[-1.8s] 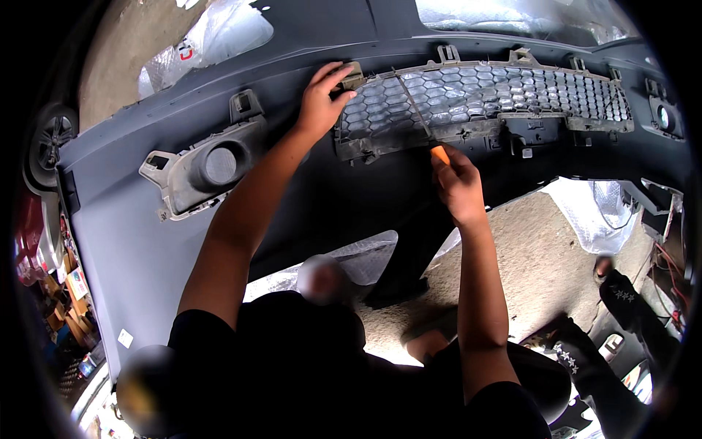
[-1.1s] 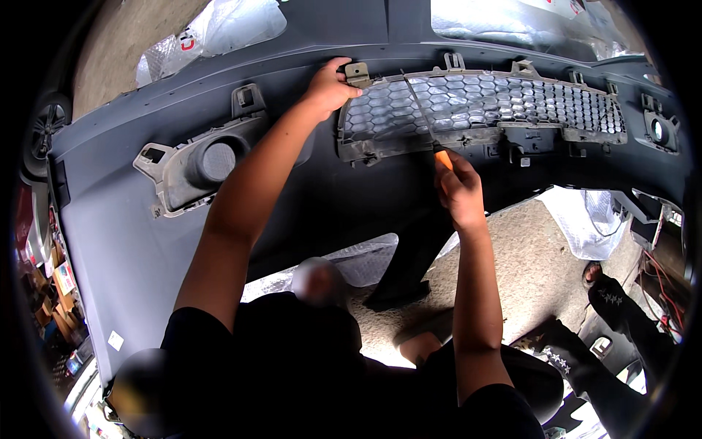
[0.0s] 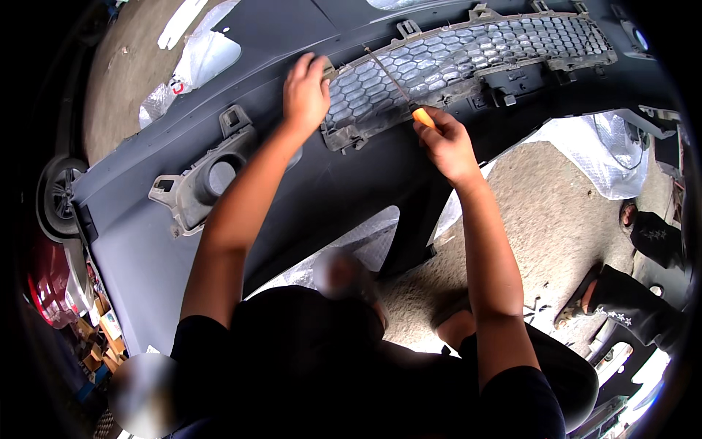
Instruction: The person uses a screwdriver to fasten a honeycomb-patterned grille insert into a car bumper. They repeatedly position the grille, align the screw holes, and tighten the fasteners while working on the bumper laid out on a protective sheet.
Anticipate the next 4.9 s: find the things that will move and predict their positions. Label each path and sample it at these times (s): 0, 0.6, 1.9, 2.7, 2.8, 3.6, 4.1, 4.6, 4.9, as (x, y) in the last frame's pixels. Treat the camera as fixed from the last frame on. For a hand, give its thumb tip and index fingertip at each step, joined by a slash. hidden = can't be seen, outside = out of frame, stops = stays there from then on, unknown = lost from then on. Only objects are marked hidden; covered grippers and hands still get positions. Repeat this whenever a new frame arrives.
orange-handled screwdriver: (414, 106) (414, 111) (400, 131) (393, 145) (391, 145) (390, 139) (378, 134) (379, 132) (382, 136)
left hand: (328, 80)/(324, 57) (362, 109)/(342, 78) (356, 115)/(354, 76) (348, 123)/(348, 84) (348, 123)/(348, 84) (347, 122)/(346, 84) (342, 113)/(340, 74) (342, 115)/(341, 78) (346, 120)/(345, 82)
right hand: (418, 126)/(418, 113) (419, 129)/(419, 119) (405, 149)/(412, 137) (397, 164)/(405, 146) (397, 163)/(404, 146) (394, 157)/(402, 138) (383, 150)/(383, 139) (387, 151)/(393, 142) (392, 158)/(392, 139)

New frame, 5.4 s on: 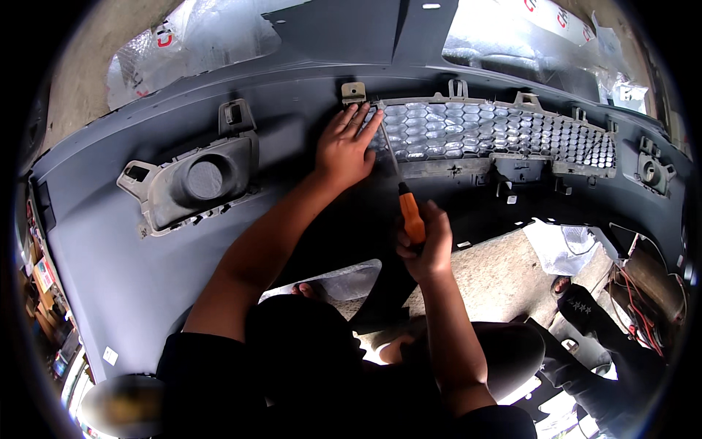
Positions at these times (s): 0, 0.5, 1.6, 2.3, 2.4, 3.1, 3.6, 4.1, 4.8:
orange-handled screwdriver: (403, 187) (395, 185) (407, 193) (399, 175) (406, 177) (403, 170) (412, 172) (411, 176) (410, 169)
left hand: (366, 146)/(381, 111) (363, 142)/(379, 108) (374, 152)/(387, 117) (364, 145)/(367, 108) (364, 146)/(368, 110) unknown
right hand: (423, 201)/(409, 196) (401, 199)/(396, 190) (411, 207)/(405, 198) (409, 199)/(413, 186) (404, 196)/(411, 183) (411, 195)/(422, 186) (414, 197)/(421, 185) (428, 194)/(413, 195) (413, 193)/(412, 189)

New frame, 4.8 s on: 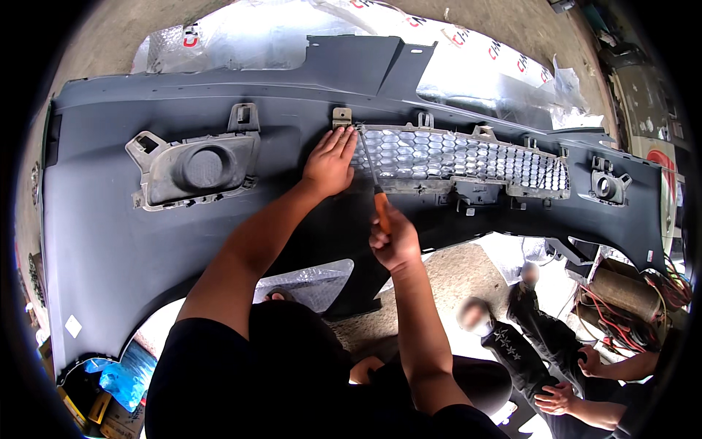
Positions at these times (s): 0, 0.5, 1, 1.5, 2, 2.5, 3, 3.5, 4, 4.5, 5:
orange-handled screwdriver: (377, 189) (380, 188) (396, 181) (384, 180) (381, 178) (375, 176) (358, 183) (378, 188) (373, 188) (372, 185) (372, 180)
left hand: (348, 163)/(354, 133) (351, 150)/(356, 127) (369, 121)/(370, 115) (356, 119)/(358, 114) (353, 122)/(359, 115) (347, 125)/(356, 113) (334, 133)/(343, 119) (353, 131)/(361, 121) (344, 130)/(354, 122) stops
right hand: (380, 209)/(378, 207) (381, 207)/(386, 200) (396, 195)/(401, 191) (381, 197)/(393, 183) (385, 189)/(380, 192) (382, 185)/(372, 186) (373, 194)/(364, 195) (376, 197)/(383, 193) (372, 203)/(381, 188) (372, 209)/(380, 189) (376, 198)/(376, 189)

